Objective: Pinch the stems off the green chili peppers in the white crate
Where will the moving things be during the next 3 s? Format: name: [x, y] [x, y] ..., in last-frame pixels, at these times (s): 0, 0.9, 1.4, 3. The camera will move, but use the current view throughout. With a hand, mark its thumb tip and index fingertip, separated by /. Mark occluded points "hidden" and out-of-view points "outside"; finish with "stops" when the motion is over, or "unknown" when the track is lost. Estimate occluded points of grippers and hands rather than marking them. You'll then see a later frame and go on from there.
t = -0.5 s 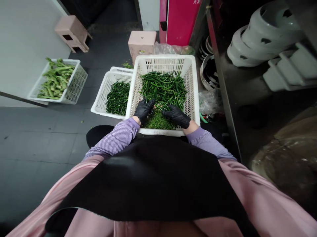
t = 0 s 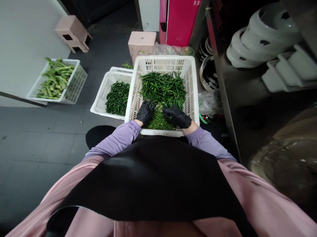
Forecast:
handful of green chili peppers: [167, 115] [165, 118] [171, 111] [173, 110]
left hand: [156, 103]/[155, 103] [160, 111]/[157, 115] [157, 112]/[155, 111] [156, 103]/[154, 101]
right hand: [160, 109]/[163, 111] [158, 118]/[162, 119] [168, 101]/[167, 103] [169, 100]/[167, 101]

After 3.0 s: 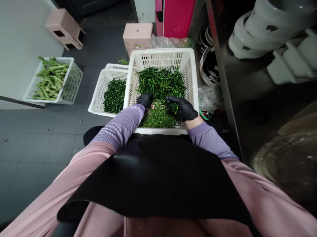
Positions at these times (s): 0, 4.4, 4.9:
handful of green chili peppers: [172, 107] [163, 105] [169, 109]
right hand: [167, 97]/[165, 98] [154, 109]/[156, 107] [167, 109]/[162, 104]

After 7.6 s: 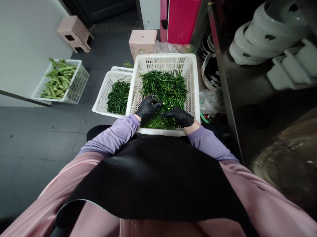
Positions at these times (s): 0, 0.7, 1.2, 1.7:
left hand: [161, 104]/[162, 105] [155, 127]/[158, 126] [153, 128]/[154, 130] [152, 126]/[153, 128]

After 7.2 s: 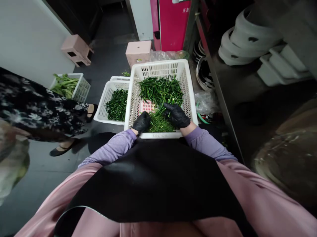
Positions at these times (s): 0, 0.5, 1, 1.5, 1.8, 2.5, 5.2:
handful of green chili peppers: [166, 111] [164, 113] [166, 114] [163, 114] [161, 115] [160, 116] [163, 119]
left hand: [152, 115]/[149, 117] [160, 106]/[158, 106] [166, 115]/[165, 114] [163, 105]/[157, 110] [157, 104]/[150, 113] [160, 117]/[157, 113] [158, 98]/[154, 102]
right hand: [161, 103]/[164, 109] [162, 118]/[159, 114] [163, 117]/[160, 113] [157, 115]/[156, 115] [155, 121]/[158, 119] [154, 121]/[155, 120] [158, 114]/[158, 115]

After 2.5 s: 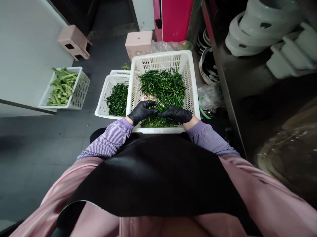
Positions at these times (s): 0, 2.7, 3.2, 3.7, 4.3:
left hand: [161, 112]/[158, 107] [159, 92]/[155, 96] [154, 94]/[154, 97] [160, 106]/[160, 108] [162, 117]/[160, 98]
right hand: [155, 115]/[156, 114] [159, 108]/[159, 110] [157, 108]/[161, 105] [160, 108]/[161, 107] [157, 110]/[160, 111]

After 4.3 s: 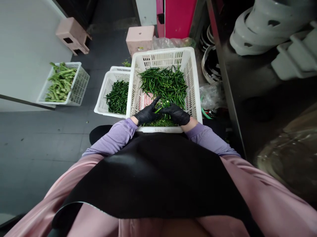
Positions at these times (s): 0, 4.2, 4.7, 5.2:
handful of green chili peppers: [165, 109] [172, 106] [165, 109] hidden
left hand: [162, 116]/[161, 97] [169, 119]/[165, 121] [166, 111]/[157, 117] [156, 101]/[159, 97]
right hand: [157, 109]/[160, 110] [172, 114]/[167, 109] [164, 106]/[164, 103] unknown

